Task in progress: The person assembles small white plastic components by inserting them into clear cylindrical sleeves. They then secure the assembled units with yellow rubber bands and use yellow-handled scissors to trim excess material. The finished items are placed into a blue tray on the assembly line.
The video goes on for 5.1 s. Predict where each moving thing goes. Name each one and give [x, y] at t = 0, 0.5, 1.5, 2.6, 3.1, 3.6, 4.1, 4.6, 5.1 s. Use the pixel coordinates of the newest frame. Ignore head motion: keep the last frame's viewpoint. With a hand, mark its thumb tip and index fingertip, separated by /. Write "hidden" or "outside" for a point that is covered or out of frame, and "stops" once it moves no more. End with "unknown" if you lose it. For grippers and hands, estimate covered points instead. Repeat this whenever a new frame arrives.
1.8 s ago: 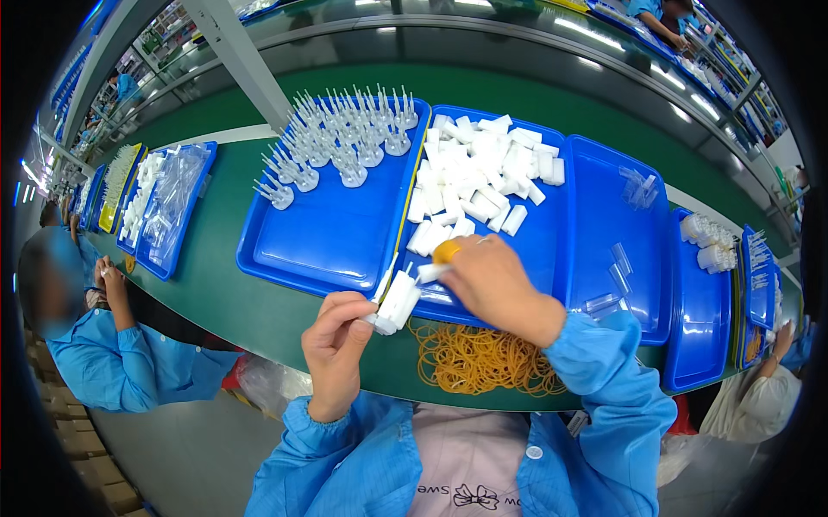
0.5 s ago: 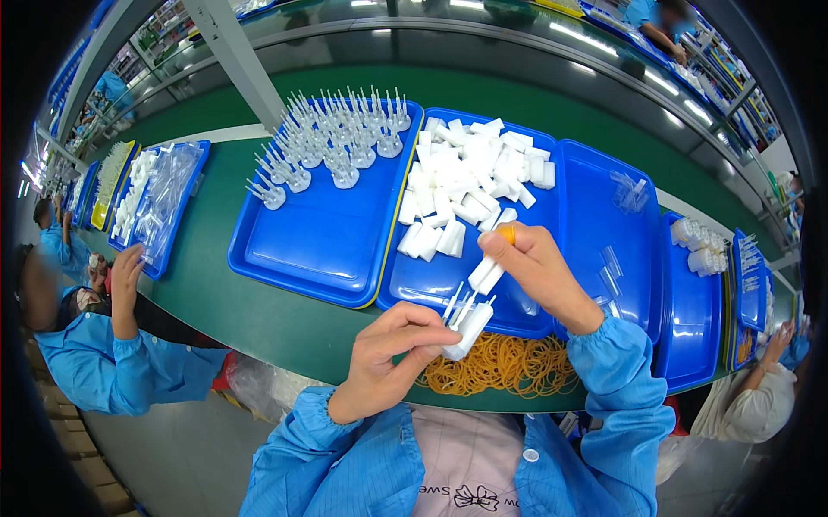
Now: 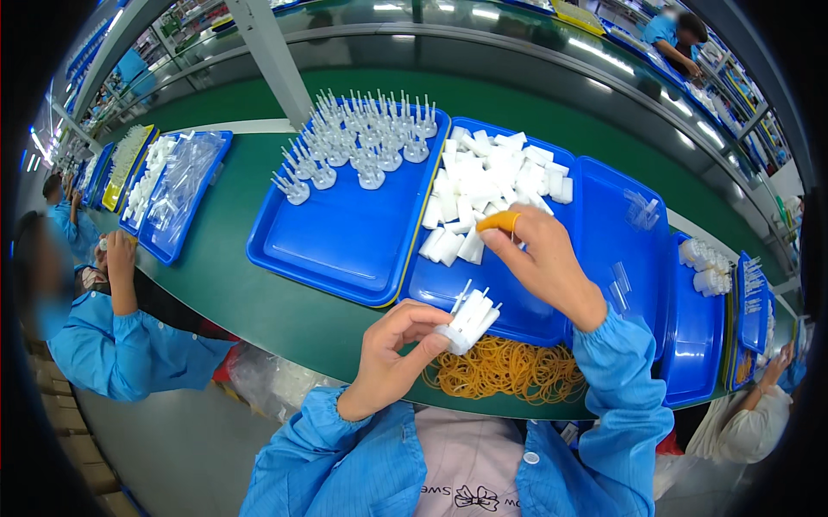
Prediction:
clear pronged holder assembly: [467, 322] [456, 319] [488, 345] [487, 333] [496, 341] [502, 351] [506, 355] [493, 339] [506, 348]
white plastic piece: hidden [507, 279] [514, 294] hidden hidden hidden hidden hidden hidden
white plastic piece: hidden [530, 306] [530, 306] [531, 305] [520, 295] [516, 342] hidden hidden hidden
clear plastic sleeve: hidden hidden hidden hidden hidden hidden [640, 276] [627, 272] [586, 312]
left hand: [445, 340]/[451, 319] [435, 333]/[443, 320] [467, 366]/[478, 353] [464, 354]/[475, 341] [470, 365]/[487, 353] [471, 383]/[495, 375] [481, 387]/[478, 368] [481, 370]/[471, 326] [494, 378]/[495, 328]
right hand: [488, 243]/[495, 250] [505, 263]/[505, 242] [525, 275]/[513, 275] [518, 319]/[539, 296] [530, 273]/[515, 272] [526, 321]/[523, 314] [523, 344]/[523, 340] [617, 271]/[626, 253] [593, 319]/[598, 281]

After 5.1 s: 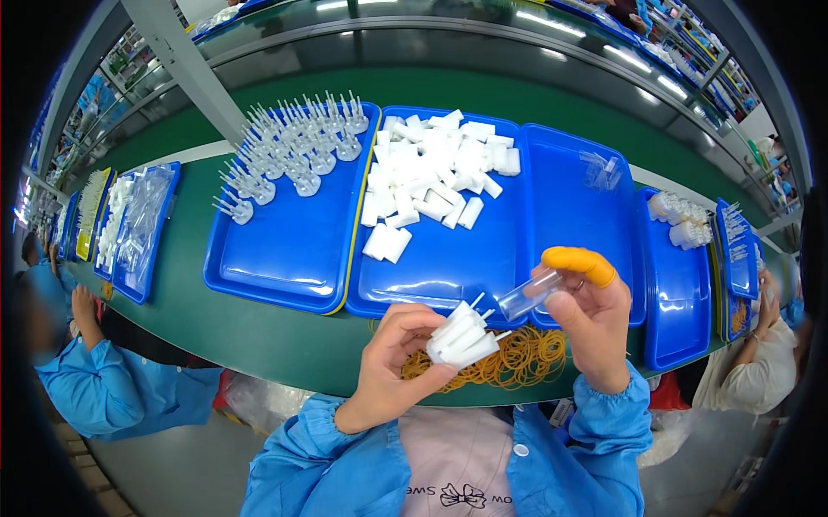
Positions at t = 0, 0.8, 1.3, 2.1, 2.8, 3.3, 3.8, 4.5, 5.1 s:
clear pronged holder assembly: [461, 339] [471, 348] [455, 313] [472, 346] [459, 317] [486, 341] [486, 351] [477, 326] [485, 338]
clear plastic sleeve: [528, 295] [511, 323] [513, 309] [478, 354] [475, 328] [501, 351] hidden hidden hidden
clear plastic sleeve: hidden hidden hidden [586, 271] [565, 288] [549, 300] [542, 336] [527, 328] [495, 347]
left hand: [453, 371]/[444, 319] [459, 380]/[463, 338] [442, 347]/[426, 292] [456, 379]/[444, 312] [444, 345]/[433, 287] [467, 373]/[466, 315] [473, 389]/[476, 334] [458, 358]/[454, 306] [463, 365]/[458, 313]
right hand: [547, 298]/[548, 254] [523, 330]/[524, 292] [524, 316]/[525, 289] [502, 367]/[509, 342] [591, 274]/[595, 239] [548, 320]/[564, 263] [541, 355]/[569, 301] [546, 328]/[551, 305] [522, 348]/[526, 327]

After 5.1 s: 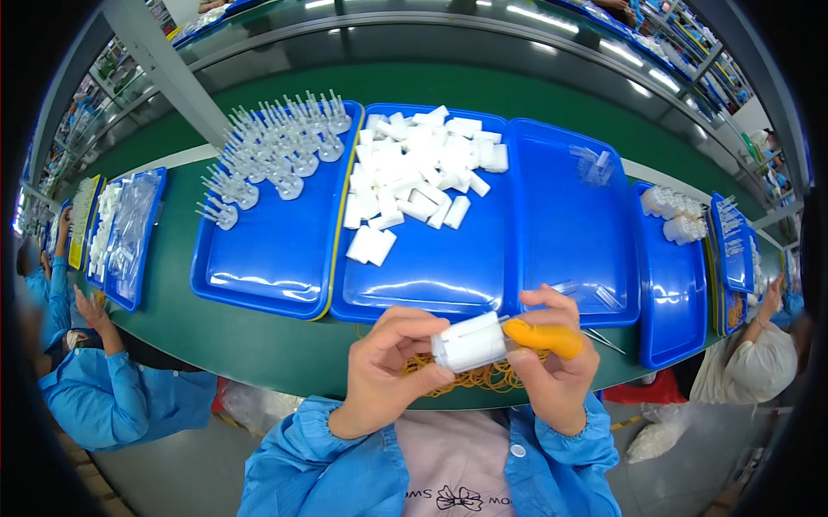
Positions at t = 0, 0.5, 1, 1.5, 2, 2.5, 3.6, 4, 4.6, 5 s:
clear pronged holder assembly: [470, 344] [452, 320] [460, 327] [463, 331] [479, 345] [479, 347] [484, 368] [466, 330] [476, 357] [450, 329]
clear plastic sleeve: [479, 354] [462, 334] [471, 342] [475, 347] hidden hidden hidden hidden hidden hidden
clear plastic sleeve: [607, 299] [579, 280] [557, 265] [550, 272] [533, 316] [528, 334] [532, 383] [518, 346] [493, 374] [461, 346]
left hand: [448, 371]/[440, 318] [431, 350]/[416, 283] [438, 358]/[425, 295] [442, 365]/[430, 302] [468, 386]/[460, 327] [462, 387]/[481, 351] [463, 400]/[491, 386] [448, 376]/[439, 327] [454, 392]/[448, 340] [427, 359]/[422, 313]
right hand: [508, 354]/[511, 332] [609, 297]/[611, 260] [574, 265]/[575, 237] [567, 260]/[562, 236] [555, 313]/[556, 279] [548, 333]/[556, 296] [561, 393]/[579, 351] [547, 352]/[556, 325] [509, 376]/[522, 362] [575, 298]/[576, 270]

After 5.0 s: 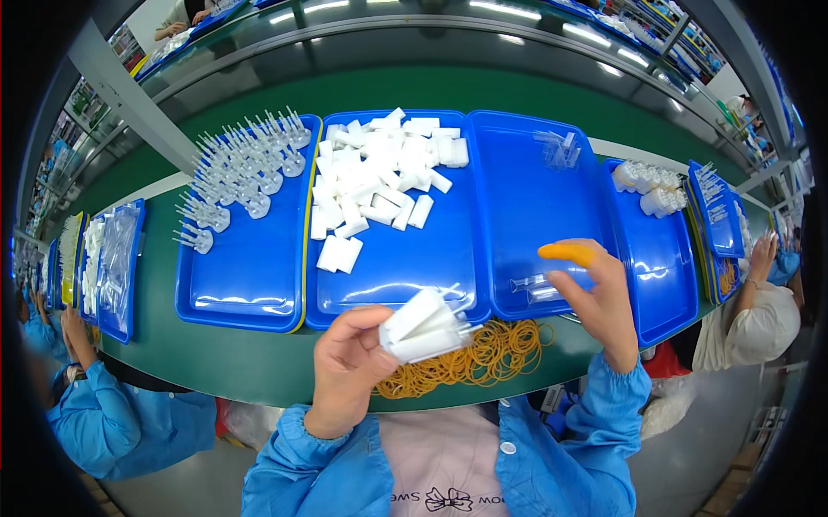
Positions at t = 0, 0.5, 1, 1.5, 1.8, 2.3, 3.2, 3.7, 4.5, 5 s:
clear pronged holder assembly: [420, 328] [425, 327] [460, 337] [465, 336] [472, 342] [451, 336] [433, 308] [460, 324] [469, 338] [474, 367]
clear plastic sleeve: [528, 283] [529, 263] [517, 302] [510, 313] [503, 319] [496, 335] hidden hidden hidden hidden
clear plastic sleeve: [543, 295] hidden hidden hidden hidden hidden [543, 275] [524, 284] [514, 314] hidden
left hand: [400, 359]/[391, 315] [403, 360]/[392, 314] [441, 376]/[428, 340] [444, 376]/[464, 337] [448, 376]/[452, 340] [427, 370]/[421, 318] [392, 325]/[408, 289] [438, 360]/[427, 312] [450, 377]/[459, 338] [469, 402]/[474, 307]
right hand: [550, 285]/[548, 257] [539, 254]/[540, 224] [539, 275]/[540, 272] [523, 283]/[529, 281] [512, 300]/[514, 289] [513, 335]/[521, 309] [563, 285]/[561, 256] [558, 271]/[555, 240] [539, 302]/[543, 275] [523, 334]/[519, 311]

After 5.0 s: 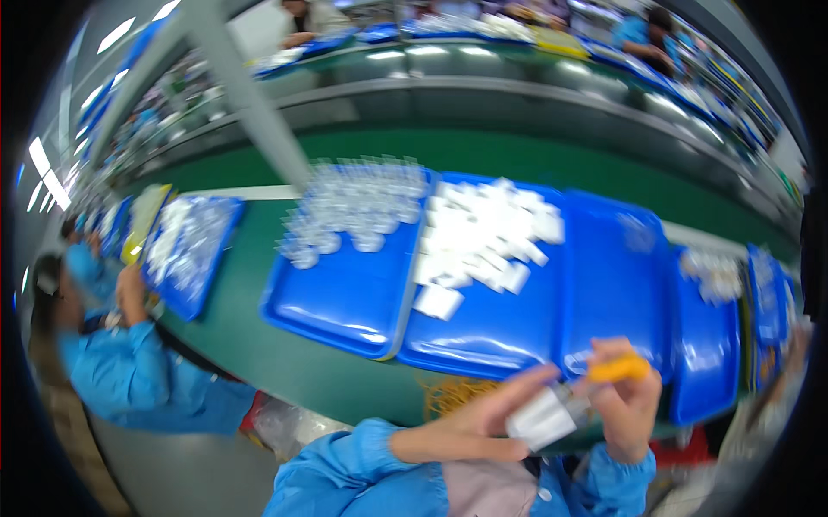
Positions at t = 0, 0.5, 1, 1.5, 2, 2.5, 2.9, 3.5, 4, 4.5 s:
clear pronged holder assembly: [543, 417] [544, 408] [514, 416] [363, 353] [415, 384] [439, 387] [463, 389] [505, 407] [487, 378] [478, 379]
yellow rubber band: hidden hidden hidden hidden [480, 382] [541, 377] [492, 407] [492, 392] [492, 379] [479, 378]
metal tweezers: hidden hidden hidden [636, 399] [636, 399] [636, 399] [636, 399] [636, 399] [627, 398] [648, 416]
left hand: [536, 444]/[553, 368] [545, 398]/[571, 386] [531, 400]/[560, 392] [367, 350]/[378, 323] [453, 411]/[445, 340] [510, 429]/[515, 399] [477, 417]/[485, 359] [506, 412]/[520, 345] [488, 377]/[497, 344] [457, 363]/[500, 354]
right hand: [589, 396]/[590, 376] [524, 448]/[570, 361] [508, 444]/[529, 382] [515, 390]/[520, 373] [492, 387]/[496, 381] [486, 411]/[488, 397] [519, 455]/[520, 439] [496, 429]/[505, 393] [631, 410]/[639, 404] [641, 416]/[647, 409]

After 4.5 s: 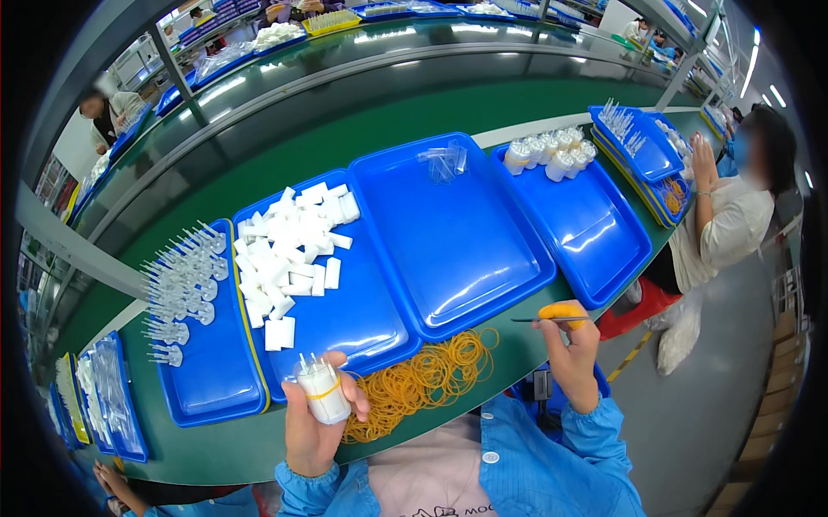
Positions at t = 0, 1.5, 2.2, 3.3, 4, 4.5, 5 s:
clear pronged holder assembly: [323, 392] [345, 399] [375, 400] stops
yellow rubber band: [323, 390] [346, 399] [376, 407] [375, 404] [373, 408] [380, 413] [378, 412]
metal tweezers: [551, 319] [472, 351] [421, 315] [424, 309] [427, 317] [414, 327] [423, 321]
left hand: [286, 390]/[337, 356] [311, 393]/[354, 362] [386, 411]/[379, 363] [400, 411]/[376, 362] [388, 414]/[385, 367] [391, 421]/[390, 372] [392, 421]/[390, 369]
right hand: [541, 324]/[542, 315] [454, 378]/[427, 372] [398, 345]/[389, 342] [402, 339]/[398, 338] [397, 354]/[389, 349] [387, 370]/[382, 366] [401, 353]/[391, 350]

